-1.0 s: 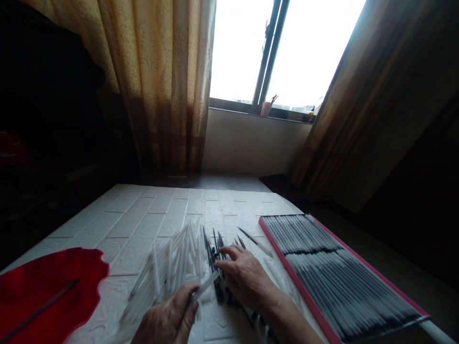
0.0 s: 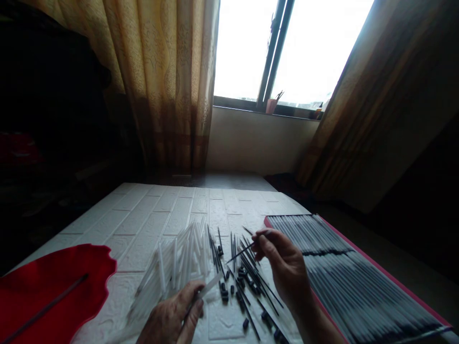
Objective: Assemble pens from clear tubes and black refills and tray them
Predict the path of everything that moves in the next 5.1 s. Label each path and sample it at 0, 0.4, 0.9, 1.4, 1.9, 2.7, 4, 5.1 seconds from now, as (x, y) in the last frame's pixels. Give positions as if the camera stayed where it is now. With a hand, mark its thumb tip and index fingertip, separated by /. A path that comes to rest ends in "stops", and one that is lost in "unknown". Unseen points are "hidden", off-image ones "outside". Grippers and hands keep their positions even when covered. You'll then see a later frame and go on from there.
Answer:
clear pen tube: (206, 289) (206, 288) (205, 289) (202, 283) (205, 290) (207, 290) (210, 298) (211, 300)
black pen refill: (242, 251) (236, 259) (209, 285) hidden hidden hidden hidden hidden
small black end plug: hidden hidden hidden hidden (232, 266) (228, 275) hidden hidden
left hand: (198, 307)/(206, 289) (199, 307)/(206, 287) (200, 304)/(208, 293) (198, 298)/(204, 289) (199, 300)/(206, 290) (199, 302)/(207, 294) (201, 311)/(211, 295) (198, 313)/(213, 299)
right hand: (257, 239)/(253, 238) (257, 239)/(253, 239) (231, 255)/(224, 250) (233, 270)/(224, 272) (233, 267)/(229, 270) (229, 271)/(225, 269) (224, 274)/(241, 293) (227, 282)/(244, 301)

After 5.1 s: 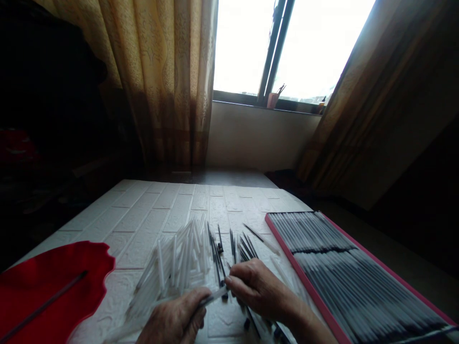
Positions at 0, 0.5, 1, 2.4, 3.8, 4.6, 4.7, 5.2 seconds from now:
clear pen tube: (211, 297) (210, 295) (210, 297) (210, 296) (203, 302) (203, 289) (203, 289) (204, 293)
left hand: (197, 310)/(213, 296) (199, 307)/(211, 297) (198, 310)/(211, 301) (198, 309)/(211, 298) (200, 297)/(206, 296) (205, 297)/(204, 314) (203, 297)/(204, 313) (206, 302)/(206, 317)
right hand: (226, 279)/(244, 298) (232, 286)/(231, 287) (226, 279)/(239, 296) (230, 286)/(230, 290) (229, 338)/(221, 337) (257, 248)/(255, 254) (262, 245)/(259, 249) (248, 253)/(243, 250)

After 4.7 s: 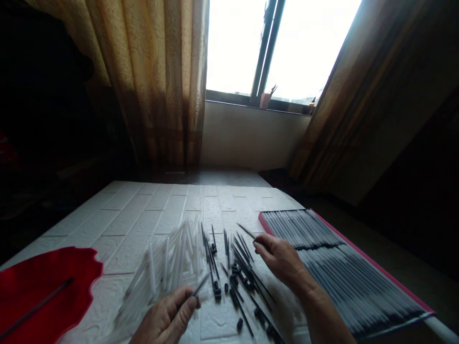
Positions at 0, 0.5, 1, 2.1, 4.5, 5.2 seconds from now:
clear pen cap: hidden hidden hidden (230, 256) (209, 270) (204, 273)
left hand: (196, 299)/(197, 315) (199, 304)/(200, 318) (200, 307)/(198, 325) (199, 303)/(197, 320) unknown
right hand: (255, 243)/(252, 248) (241, 252)/(237, 250) (234, 262)/(229, 252) (231, 264)/(227, 259) (212, 256)/(205, 282) (208, 261)/(199, 278)

